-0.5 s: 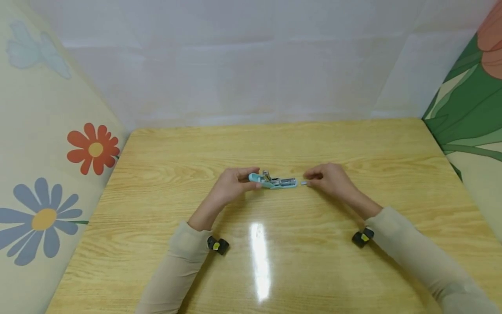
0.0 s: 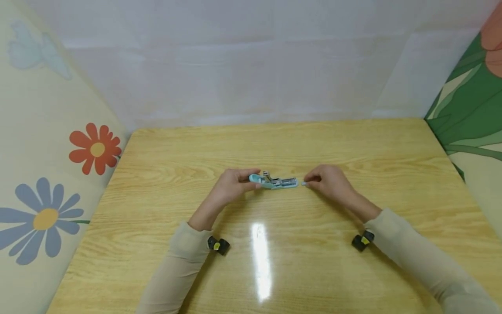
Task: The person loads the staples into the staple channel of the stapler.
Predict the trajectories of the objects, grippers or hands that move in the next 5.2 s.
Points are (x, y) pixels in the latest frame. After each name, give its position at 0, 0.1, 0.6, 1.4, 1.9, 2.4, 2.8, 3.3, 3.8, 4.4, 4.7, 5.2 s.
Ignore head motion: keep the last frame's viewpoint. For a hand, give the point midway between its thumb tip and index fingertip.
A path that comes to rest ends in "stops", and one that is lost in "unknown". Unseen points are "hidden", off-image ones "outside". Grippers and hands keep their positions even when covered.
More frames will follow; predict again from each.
silver strip of staples: (304, 183) (305, 183) (309, 177) (314, 160) (303, 162) (293, 161) (287, 166) (286, 177) (287, 180) stops
right hand: (288, 182) (288, 182) (292, 175) (297, 159) (286, 162) (275, 161) (270, 166) (269, 176) (270, 180) (271, 181) (272, 181) (277, 181)

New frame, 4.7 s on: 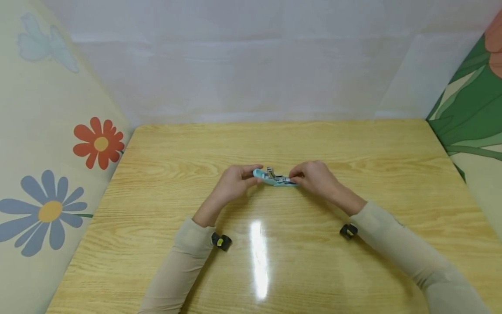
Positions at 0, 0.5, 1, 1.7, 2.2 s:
small light blue stapler: (276, 180) (277, 179) (279, 179) (288, 177) (291, 178)
left hand: (247, 172) (247, 173) (253, 170) (272, 173) (278, 176)

